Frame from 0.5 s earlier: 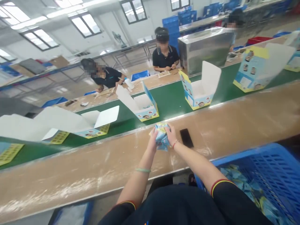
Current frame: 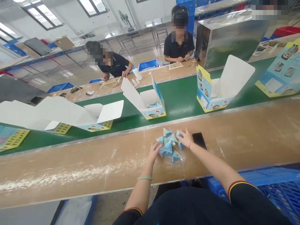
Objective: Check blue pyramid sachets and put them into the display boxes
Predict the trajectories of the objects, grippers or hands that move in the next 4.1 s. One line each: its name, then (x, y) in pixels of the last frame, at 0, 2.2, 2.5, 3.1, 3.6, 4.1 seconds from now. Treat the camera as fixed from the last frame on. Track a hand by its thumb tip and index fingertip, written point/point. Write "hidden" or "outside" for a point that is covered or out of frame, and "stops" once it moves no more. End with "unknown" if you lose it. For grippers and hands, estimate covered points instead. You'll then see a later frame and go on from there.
bunch of blue pyramid sachets: (170, 145) (146, 128) (146, 128) hidden hidden hidden
bunch of blue pyramid sachets: hidden hidden (11, 114) (60, 108) (65, 110) hidden
blue pyramid sachet: hidden hidden hidden hidden (53, 108) (33, 112)
blue pyramid sachet: hidden hidden hidden hidden (72, 106) (43, 96)

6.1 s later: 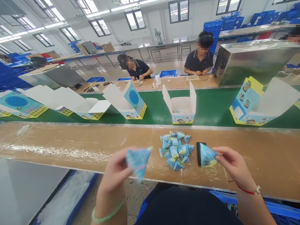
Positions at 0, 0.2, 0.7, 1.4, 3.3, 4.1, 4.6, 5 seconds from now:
blue pyramid sachet: (139, 161) (159, 150) hidden hidden hidden hidden hidden hidden
blue pyramid sachet: (207, 156) (205, 151) (180, 108) hidden hidden hidden hidden hidden
blue pyramid sachet: hidden hidden hidden hidden hidden (177, 140) (168, 135) (163, 139)
blue pyramid sachet: hidden hidden hidden hidden (215, 154) (237, 141) (237, 143) (262, 155)
left hand: (138, 168)/(140, 158) (155, 156)/(155, 157) (171, 110)/(167, 109) (174, 144)/(174, 141) unknown
right hand: (218, 158)/(215, 153) (209, 153)/(205, 150) (188, 114)/(189, 109) (189, 154)/(190, 152) (229, 148)/(225, 149) (240, 148)/(237, 150) (243, 148)/(240, 151) (256, 154)/(253, 154)

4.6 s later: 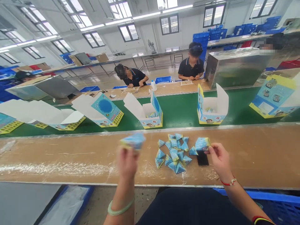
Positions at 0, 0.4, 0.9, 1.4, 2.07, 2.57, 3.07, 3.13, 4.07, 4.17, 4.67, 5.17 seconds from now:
blue pyramid sachet: (134, 141) (130, 145) (154, 143) hidden hidden hidden hidden hidden hidden hidden hidden hidden
blue pyramid sachet: (202, 144) (221, 154) (203, 155) (196, 157) hidden hidden hidden hidden hidden hidden hidden hidden
blue pyramid sachet: hidden hidden hidden hidden hidden hidden (183, 153) (183, 153) (196, 163) (200, 166) (174, 179) (189, 170)
blue pyramid sachet: hidden hidden hidden hidden hidden (201, 156) (220, 148) (218, 152) (229, 164) (228, 159) (232, 158) (242, 159)
left hand: (140, 148)/(136, 152) (142, 148)/(140, 154) (159, 153)/(157, 157) (193, 162)/(192, 164) (184, 153)/(184, 149) (189, 159)/(187, 153) (180, 148)/(184, 150) (180, 150)/(184, 151) (197, 164)/(192, 164) (199, 165)/(193, 168) (183, 162)/(178, 166) unknown
right hand: (206, 149)/(206, 152) (215, 154)/(215, 154) (210, 159)/(209, 164) (199, 158)/(200, 158) (194, 142)/(194, 136) (204, 156)/(200, 155) (221, 148)/(218, 151) (223, 151)/(223, 154) (235, 161)/(234, 165) (235, 160)/(235, 165) (239, 156)/(240, 163) (258, 160)/(249, 164)

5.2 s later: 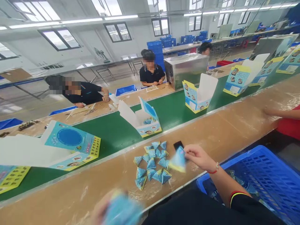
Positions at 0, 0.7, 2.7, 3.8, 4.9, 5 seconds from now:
blue pyramid sachet: (137, 196) (160, 172) hidden (178, 170) hidden hidden
blue pyramid sachet: (178, 160) (182, 159) (189, 143) (204, 143) hidden hidden
right hand: (186, 157)/(187, 161) (186, 158)/(190, 161) (189, 144)/(190, 147) (206, 143)/(207, 144) (195, 159)/(189, 155) (196, 157)/(190, 154)

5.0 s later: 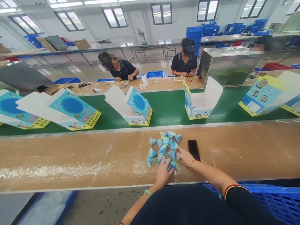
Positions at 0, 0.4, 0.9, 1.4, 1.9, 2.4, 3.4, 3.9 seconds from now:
blue pyramid sachet: hidden hidden (168, 158) (178, 158) (175, 156) (174, 153) (170, 143) (181, 149)
blue pyramid sachet: hidden (189, 150) (192, 146) (196, 150) (211, 146) (213, 148) (218, 139) (209, 147)
left hand: (172, 168)/(171, 158) (172, 161)/(171, 158) (167, 157)/(165, 160) (179, 164)/(175, 165) (178, 160)/(174, 163) (174, 156)/(171, 161) (169, 148)/(169, 153) (182, 156)/(182, 160)
right hand: (181, 162)/(176, 156) (188, 152)/(188, 149) (196, 145)/(197, 148) (202, 150)/(204, 153) (216, 149)/(214, 152) (224, 150)/(222, 153) (220, 141)/(219, 143) (215, 147)/(216, 151)

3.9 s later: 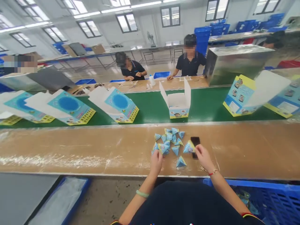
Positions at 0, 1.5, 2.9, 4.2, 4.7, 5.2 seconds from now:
blue pyramid sachet: (163, 148) (175, 149) (186, 163) (143, 181) hidden hidden
blue pyramid sachet: (189, 148) (192, 152) (198, 148) (154, 168) (151, 169) (194, 106)
left hand: (163, 154)/(163, 158) (173, 152)/(174, 150) (180, 156)/(177, 158) (144, 171)/(141, 174) (144, 160)/(146, 159) (144, 157)/(146, 157)
right hand: (194, 148)/(195, 153) (198, 153)/(198, 157) (203, 151)/(202, 153) (147, 182)/(155, 181) (154, 172)/(158, 177) (195, 106)/(194, 110)

